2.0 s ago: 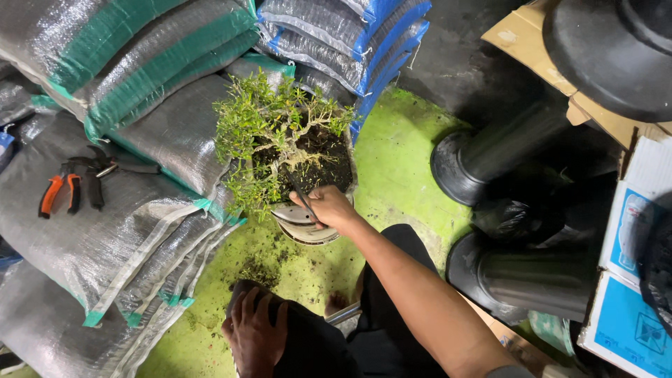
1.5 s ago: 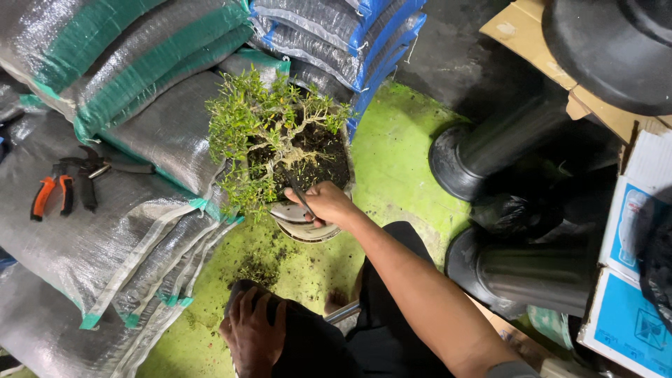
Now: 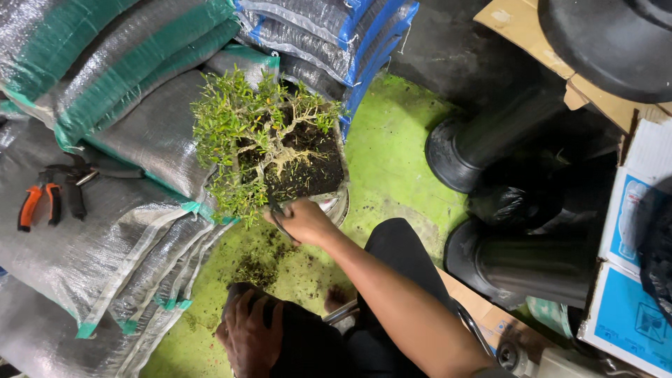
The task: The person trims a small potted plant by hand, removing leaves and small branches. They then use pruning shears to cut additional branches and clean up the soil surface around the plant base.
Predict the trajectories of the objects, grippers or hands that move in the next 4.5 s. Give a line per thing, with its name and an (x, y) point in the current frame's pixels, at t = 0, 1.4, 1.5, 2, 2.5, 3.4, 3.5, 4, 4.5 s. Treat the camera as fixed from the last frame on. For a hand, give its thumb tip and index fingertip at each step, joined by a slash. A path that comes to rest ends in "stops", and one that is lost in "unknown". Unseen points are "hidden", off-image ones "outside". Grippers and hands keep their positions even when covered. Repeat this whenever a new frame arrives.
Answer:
black metal bonsai scissors: (277, 215) (277, 198) (283, 210) (329, 201) (328, 191) (329, 200) (328, 200) (329, 204) (322, 206)
right hand: (266, 214)/(285, 232) (277, 188)/(264, 214) (271, 200)/(265, 219) (319, 210)/(337, 230) (316, 195)/(340, 214) (316, 188)/(321, 213) (315, 189)/(321, 213) (316, 199)/(319, 217) (305, 201)/(317, 222)

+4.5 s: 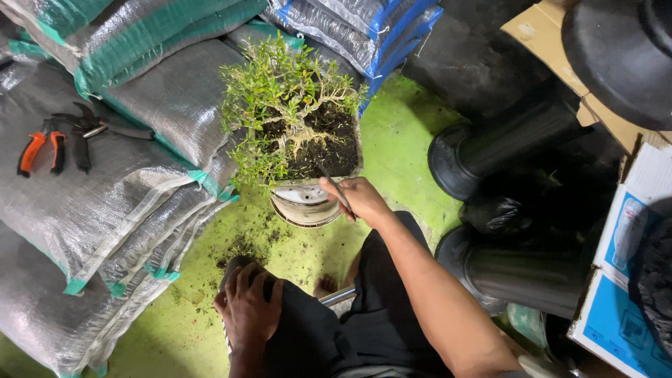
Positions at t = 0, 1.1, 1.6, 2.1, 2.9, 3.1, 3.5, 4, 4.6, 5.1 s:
black metal bonsai scissors: (335, 188) (336, 180) (334, 180) (329, 186) (330, 168) (329, 167) (326, 159) (332, 166) (332, 174) (356, 169)
right hand: (320, 180)/(328, 203) (320, 170)/(328, 197) (320, 172)/(327, 195) (314, 178)/(330, 200) (316, 182)/(350, 188) (314, 181)/(350, 185) (316, 175)/(351, 173) (323, 180)/(354, 188) (331, 180)/(346, 191) (347, 179)/(373, 182)

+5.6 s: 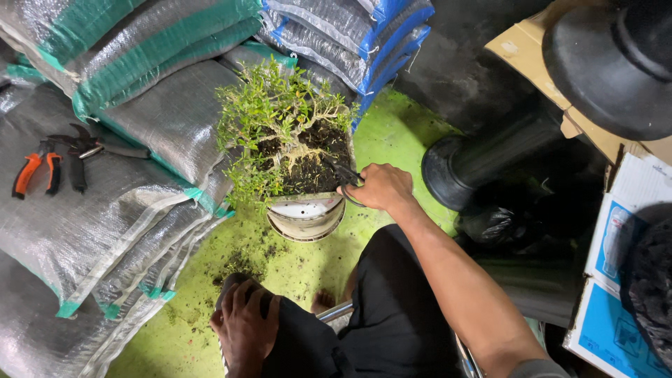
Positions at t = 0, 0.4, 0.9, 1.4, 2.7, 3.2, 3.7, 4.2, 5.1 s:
black metal bonsai scissors: (348, 177) (347, 179) (346, 184) (343, 196) (345, 191) (334, 194) (328, 187) (331, 184) (336, 194)
right hand: (337, 187)/(363, 180) (346, 188)/(362, 191) (338, 194)/(366, 204) (332, 204)/(355, 208) (341, 199)/(366, 211) (321, 204)/(340, 214) (320, 198)/(347, 211) (323, 193)/(342, 203) (330, 206)/(347, 215)

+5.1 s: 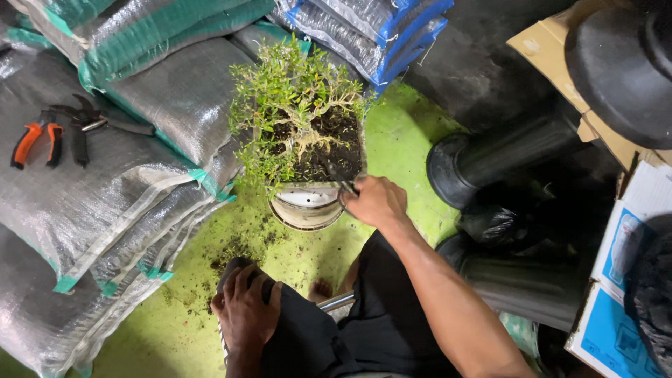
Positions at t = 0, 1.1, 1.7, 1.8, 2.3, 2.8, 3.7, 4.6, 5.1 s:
black metal bonsai scissors: (344, 184) (343, 183) (350, 180) (349, 184) (355, 180) (349, 186) (336, 184) (334, 187) (329, 192)
right hand: (337, 195)/(354, 206) (339, 194)/(353, 206) (342, 179)/(344, 196) (342, 186)/(345, 201) (347, 178)/(348, 200) (340, 188)/(368, 207) (329, 180)/(325, 197) (325, 183)/(329, 202) (318, 189)/(335, 215)

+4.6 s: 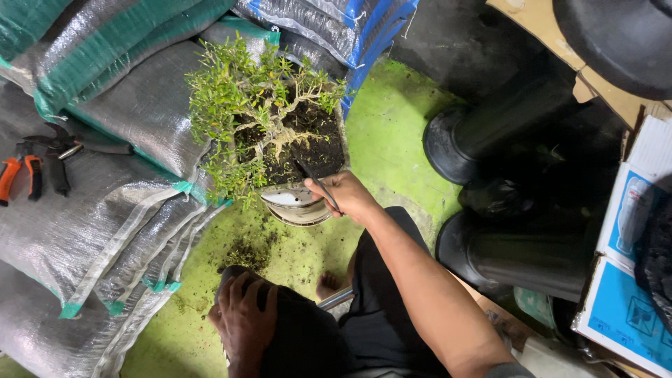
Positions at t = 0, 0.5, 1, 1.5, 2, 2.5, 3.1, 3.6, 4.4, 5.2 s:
black metal bonsai scissors: (317, 185) (311, 191) (316, 181) (340, 165) (339, 168) (334, 164) stops
right hand: (306, 182)/(314, 201) (299, 189)/(319, 215) (306, 192)/(325, 204) (331, 175)/(347, 187) (330, 181)/(355, 178) (323, 177)/(350, 184) (320, 178)/(346, 181) stops

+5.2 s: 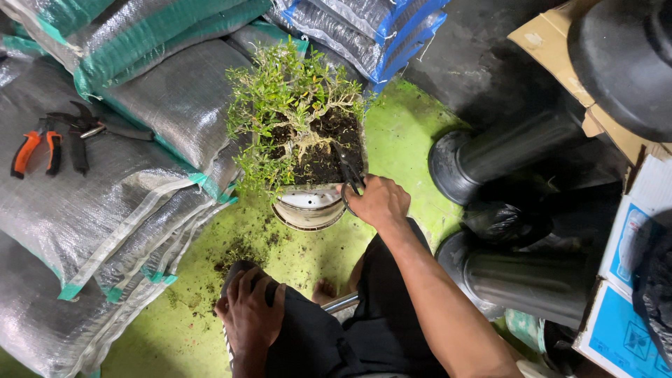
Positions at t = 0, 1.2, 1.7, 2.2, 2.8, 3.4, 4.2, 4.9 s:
black metal bonsai scissors: (349, 171) (373, 172) (371, 165) (358, 151) (349, 144) (347, 143) (372, 162) (377, 176)
right hand: (339, 185)/(360, 191) (352, 160)/(368, 187) (351, 159)/(366, 182) (350, 160)/(371, 154) (348, 143)/(366, 154) (346, 154)/(370, 149) (368, 170)/(385, 163) (371, 184)/(387, 178)

